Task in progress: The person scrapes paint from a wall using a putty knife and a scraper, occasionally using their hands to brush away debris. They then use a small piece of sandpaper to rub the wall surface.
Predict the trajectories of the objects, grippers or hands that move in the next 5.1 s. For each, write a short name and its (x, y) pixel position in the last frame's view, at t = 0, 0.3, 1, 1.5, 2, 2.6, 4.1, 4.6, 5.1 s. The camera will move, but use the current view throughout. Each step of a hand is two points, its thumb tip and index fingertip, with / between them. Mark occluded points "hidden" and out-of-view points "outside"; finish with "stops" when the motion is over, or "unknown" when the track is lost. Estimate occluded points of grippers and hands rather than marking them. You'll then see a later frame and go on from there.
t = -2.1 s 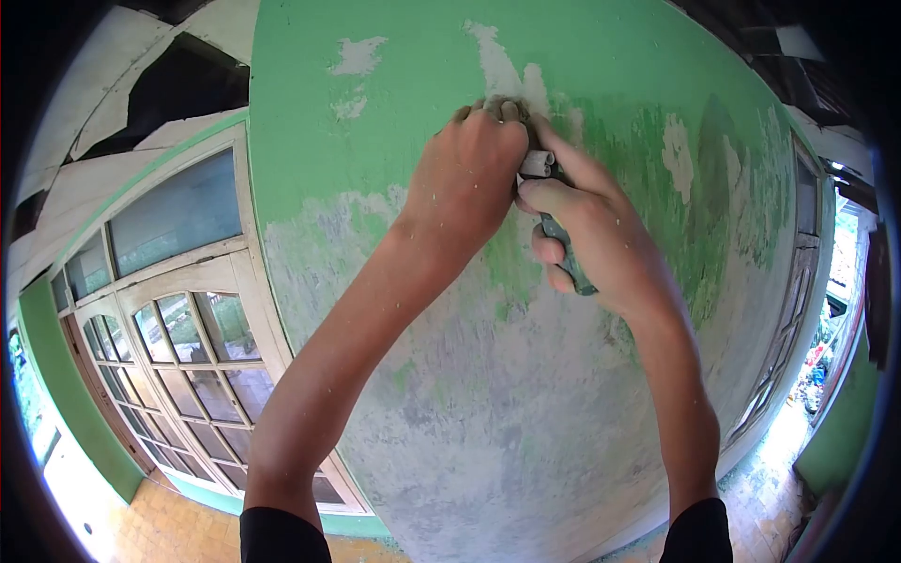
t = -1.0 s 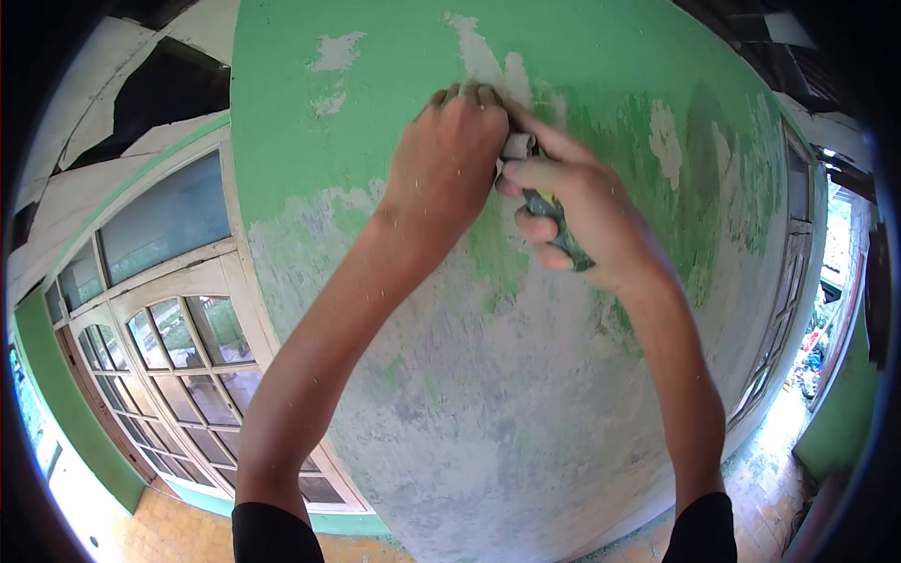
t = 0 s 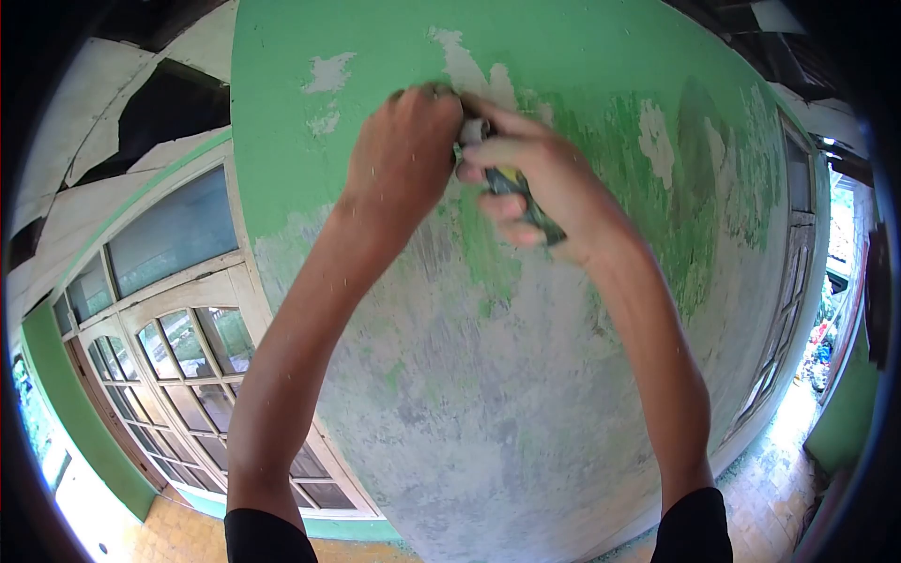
putty knife with dark green and yellow handle: (493, 169) (489, 167) (501, 194) (498, 180) (491, 134) (491, 99) hidden hidden (631, 335)
small rolled piece of grey sandpaper: (472, 131) (470, 129) (484, 154) (481, 142) (473, 98) (472, 65) hidden hidden hidden
left hand: (432, 138)/(438, 125) (430, 140)/(437, 130) (437, 143)/(446, 138) (445, 136)/(450, 116) (443, 114)/(463, 81) (445, 94)/(460, 66) unknown
right hand: (470, 163)/(450, 111) (471, 159)/(450, 109) (490, 166)/(458, 121) (480, 158)/(461, 115) (471, 121)/(453, 99) (466, 94)/(455, 86) unknown

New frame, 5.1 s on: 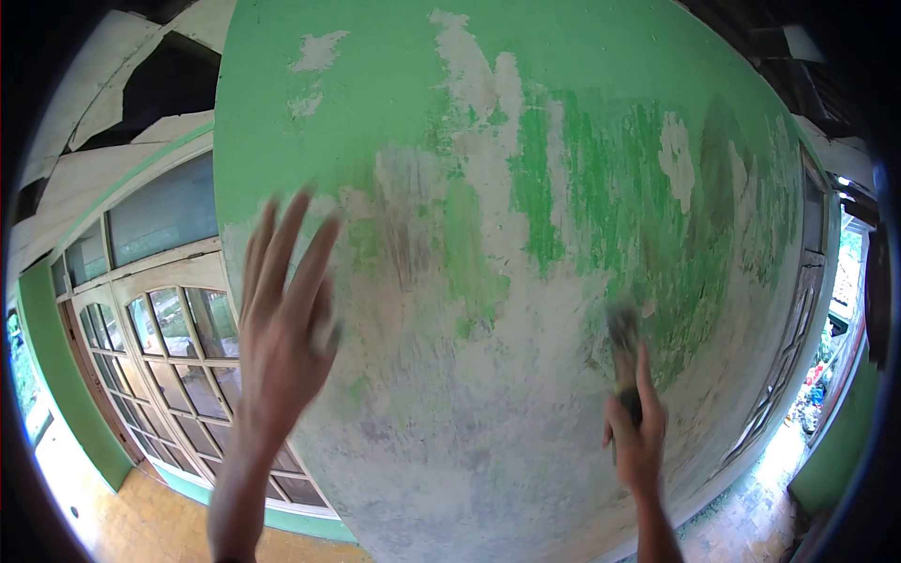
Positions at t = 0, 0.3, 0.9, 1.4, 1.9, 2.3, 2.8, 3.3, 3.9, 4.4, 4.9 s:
putty knife with dark green and yellow handle: (626, 373) (504, 113) (480, 46) (469, 30) (457, 29) (476, 64) (476, 63) (476, 64) (472, 71) (473, 75) (466, 57)
left hand: (309, 281)/(324, 221) (391, 129)/(394, 81) (387, 139)/(388, 86) (381, 136)/(390, 85) (384, 143)/(388, 85) (382, 149)/(384, 86) unknown
right hand: (612, 403)/(643, 344) (525, 148)/(512, 78) (516, 66)/(489, 31) (507, 49)/(478, 18) (514, 62)/(480, 25) (506, 68)/(491, 49) (520, 76)/(489, 44) (513, 73)/(488, 38) (525, 88)/(485, 46) (518, 95)/(496, 65) (515, 74)/(494, 51)

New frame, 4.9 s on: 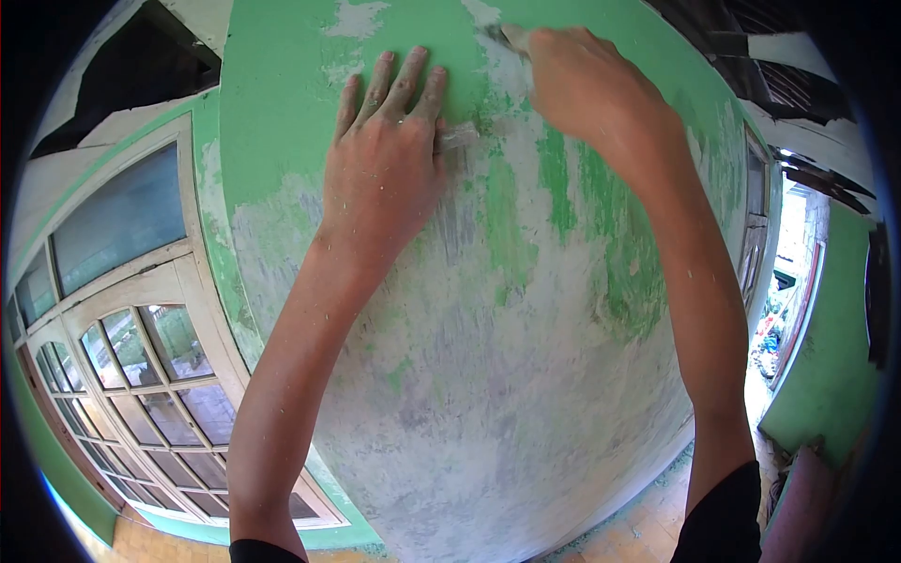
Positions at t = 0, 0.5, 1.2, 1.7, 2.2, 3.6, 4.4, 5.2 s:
putty knife with dark green and yellow handle: (514, 49) (500, 24) (523, 87) (530, 100) (526, 93) (558, 452) (562, 105) (577, 116)
small rolled piece of grey sandpaper: (456, 137) (456, 135) (458, 133) (463, 133) (465, 134) (461, 489) (414, 518) (432, 287)
left hand: (426, 129)/(433, 72) (429, 125)/(433, 69) (425, 125)/(436, 70) (428, 125)/(435, 71) (432, 128)/(436, 72) (452, 457)/(452, 413) (414, 499)/(399, 466) (399, 252)/(425, 190)
right hand: (565, 73)/(535, 47) (561, 61)/(544, 49) (577, 115)/(535, 70) (574, 124)/(544, 87) (579, 115)/(549, 86) (559, 463)/(557, 421) (588, 132)/(546, 77) (603, 129)/(555, 82)

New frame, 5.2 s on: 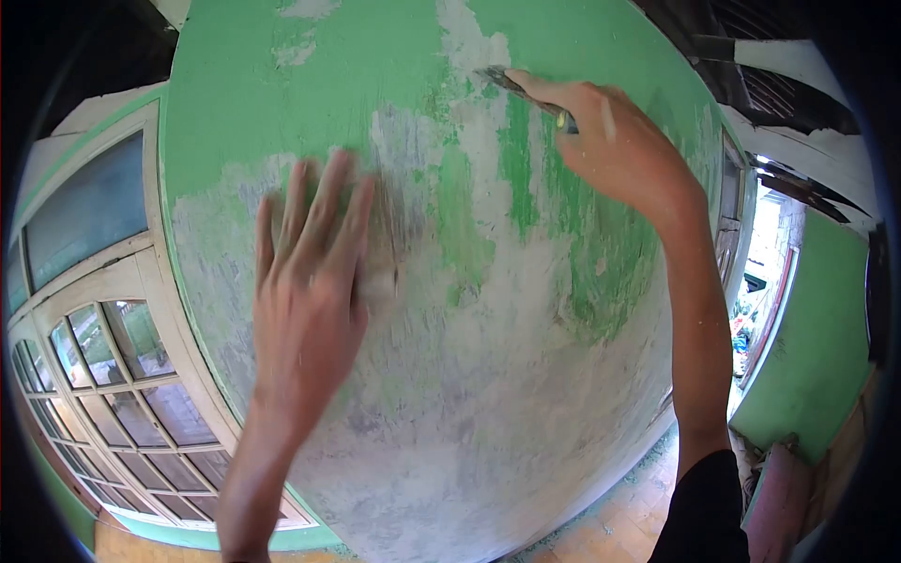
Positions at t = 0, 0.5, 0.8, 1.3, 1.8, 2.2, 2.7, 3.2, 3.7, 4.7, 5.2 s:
putty knife with dark green and yellow handle: (543, 104) (544, 90) (533, 74) (514, 34) (528, 52) (515, 23) (533, 70) (543, 82) (534, 59) (526, 59) (529, 24)
small rolled piece of grey sandpaper: (374, 286) (393, 209) (393, 207) (390, 206) (387, 205) (397, 195) (381, 207) (384, 212) (402, 211) (423, 220) (419, 223)
left hand: (341, 248)/(370, 180) (358, 178)/(387, 118) (356, 178)/(390, 118) unknown
right hand: (571, 119)/(523, 68) (570, 103)/(520, 52) (559, 86)/(507, 34) (551, 72)/(493, 22) (556, 77)/(500, 28) (548, 58)/(492, 12) (565, 90)/(510, 36) (564, 90)/(516, 39) (568, 90)/(513, 42) (555, 74)/(502, 19) (557, 53)/(489, 12)

